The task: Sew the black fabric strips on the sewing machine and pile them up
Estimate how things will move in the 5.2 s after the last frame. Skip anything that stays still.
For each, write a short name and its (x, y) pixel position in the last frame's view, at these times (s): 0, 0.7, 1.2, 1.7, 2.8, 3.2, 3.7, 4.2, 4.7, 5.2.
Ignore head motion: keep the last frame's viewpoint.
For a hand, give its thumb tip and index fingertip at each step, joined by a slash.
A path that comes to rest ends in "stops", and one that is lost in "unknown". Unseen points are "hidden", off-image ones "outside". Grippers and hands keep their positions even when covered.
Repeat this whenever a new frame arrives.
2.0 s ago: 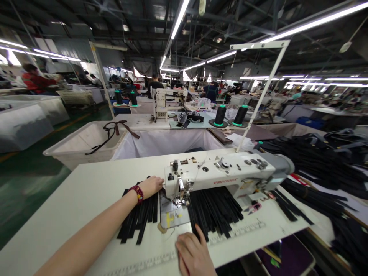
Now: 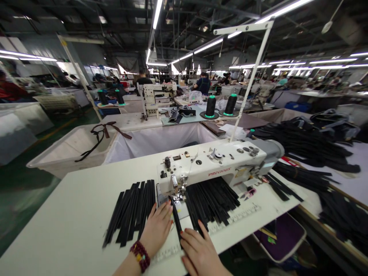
black fabric strip: (178, 223) (173, 209) (172, 204) (169, 199) hidden hidden hidden hidden hidden hidden
black fabric strip: hidden hidden hidden hidden (188, 233) (178, 229) (175, 219) (176, 220) (177, 221) (173, 210)
left hand: (170, 219)/(174, 208) (168, 212)/(172, 202) (168, 211)/(172, 202) (164, 196)/(170, 195) (162, 213)/(168, 204) (166, 226)/(174, 215) (166, 215)/(174, 205) (168, 216)/(174, 206) (168, 221)/(175, 209) (168, 213)/(172, 202)
right hand: (185, 254)/(179, 243) (175, 230)/(173, 219) (174, 213)/(170, 209) (193, 233)/(190, 223) (199, 263)/(191, 249) (181, 259)/(178, 251) (174, 244)/(174, 235) (182, 241)/(175, 234) (184, 248)/(177, 240) (177, 225)/(172, 220)

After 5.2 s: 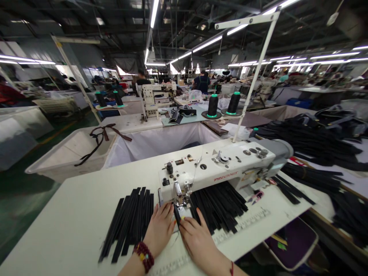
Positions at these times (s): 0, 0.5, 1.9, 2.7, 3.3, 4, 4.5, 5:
black fabric strip: (177, 216) (175, 207) (163, 193) (181, 241) (181, 230) (182, 235) (178, 219) (176, 210)
left hand: (172, 219)/(175, 207) (173, 219)/(175, 208) (171, 189)/(174, 190) (169, 230)/(171, 217) (174, 226)/(178, 213) (176, 231)/(180, 217) (174, 222)/(176, 209) (173, 218)/(175, 208)
right hand: (182, 233)/(176, 228) (177, 216)/(174, 211) (187, 252)/(182, 250) (193, 264)/(183, 258) (192, 255)/(182, 250) (190, 272)/(185, 261) (183, 247)/(179, 236) (181, 226)/(176, 221)

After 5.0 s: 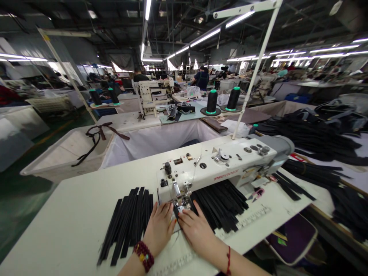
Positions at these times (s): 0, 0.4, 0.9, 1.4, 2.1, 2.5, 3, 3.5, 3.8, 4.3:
black fabric strip: (175, 210) (174, 208) (152, 229) (149, 219) hidden hidden hidden hidden hidden hidden
black fabric strip: hidden hidden hidden (205, 219) (181, 237) (181, 229) (180, 227) (182, 229) (178, 219) (176, 207)
left hand: (173, 218)/(175, 207) (171, 216)/(174, 208) (165, 208)/(171, 203) (168, 259)/(178, 244) (171, 238)/(178, 223) (172, 226)/(178, 212) (175, 231)/(179, 216) (175, 231)/(179, 216) (173, 224)/(177, 210) (173, 219)/(175, 209)
right hand: (181, 226)/(176, 221) (178, 220)/(173, 212) (205, 236)/(201, 225) (216, 236)/(213, 236) (190, 263)/(181, 254) (185, 244)/(178, 237) (186, 256)/(180, 243) (186, 258)/(183, 247) (182, 242)/(179, 232) (180, 218)/(176, 214)

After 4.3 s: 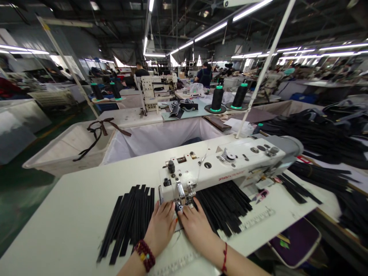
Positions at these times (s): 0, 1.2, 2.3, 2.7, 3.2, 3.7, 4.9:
black fabric strip: (178, 205) (163, 194) (182, 230) (183, 230) (184, 232) (180, 218) (176, 209)
left hand: (174, 217)/(176, 208) (154, 188)/(154, 192) (175, 226)/(179, 212) (174, 225)/(179, 211) (176, 230)/(180, 216) (174, 219)/(177, 207) (174, 220)/(177, 208)
right hand: (182, 217)/(178, 213) (189, 260)/(182, 255) (194, 255)/(185, 249) (194, 255)/(184, 248) (194, 272)/(189, 260) (185, 241)/(181, 234) (180, 221)/(174, 216)

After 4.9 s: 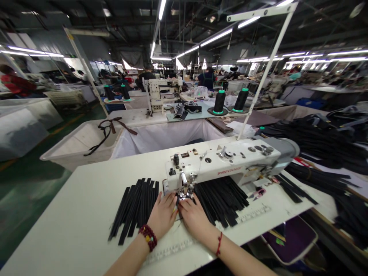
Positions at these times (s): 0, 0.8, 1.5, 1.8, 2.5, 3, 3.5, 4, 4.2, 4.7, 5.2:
black fabric strip: (178, 201) (169, 202) (160, 198) stops
black fabric strip: hidden (209, 213) (189, 232) (186, 230) (184, 216) (184, 218) (184, 217) (180, 205) (180, 199) (179, 197) (176, 194)
left hand: (176, 210)/(179, 199) (174, 229)/(180, 217) (183, 235)/(189, 222) (180, 231)/(184, 216) (175, 213)/(180, 202) (176, 216)/(181, 205) (177, 215)/(181, 204) (177, 208)/(179, 200) (177, 206)/(178, 201) (177, 206)/(178, 199) (176, 205)/(179, 197)
right hand: (181, 211)/(176, 207) (218, 228)/(213, 224) (199, 262)/(192, 246) (202, 249)/(189, 242) (192, 234)/(184, 226) (190, 241)/(185, 232) (188, 236)/(186, 231) (186, 215)/(181, 212) (183, 207)/(180, 204) (184, 213)/(180, 210) (187, 239)/(182, 231)

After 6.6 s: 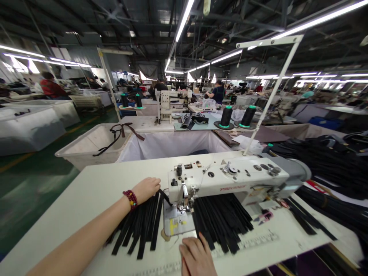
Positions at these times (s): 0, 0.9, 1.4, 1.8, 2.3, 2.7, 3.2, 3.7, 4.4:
black fabric strip: (164, 196) (182, 238) (181, 234) (182, 236) (182, 235) (180, 223) (179, 216) (156, 227) (157, 211)
left hand: (155, 186)/(157, 190) (173, 234)/(180, 220) (173, 231)/(179, 218) (175, 233)/(180, 219) (175, 228)/(180, 216) (174, 223)/(179, 211) (174, 221)/(177, 210) (171, 213)/(177, 208) (159, 235)/(168, 223)
right hand: (182, 255)/(179, 249) (188, 271)/(180, 264) (187, 268)/(180, 260) (186, 266)/(183, 259) (184, 267)/(182, 257) (184, 244)/(180, 238) (180, 225)/(178, 219) (193, 230)/(186, 226) (218, 243)/(213, 238)

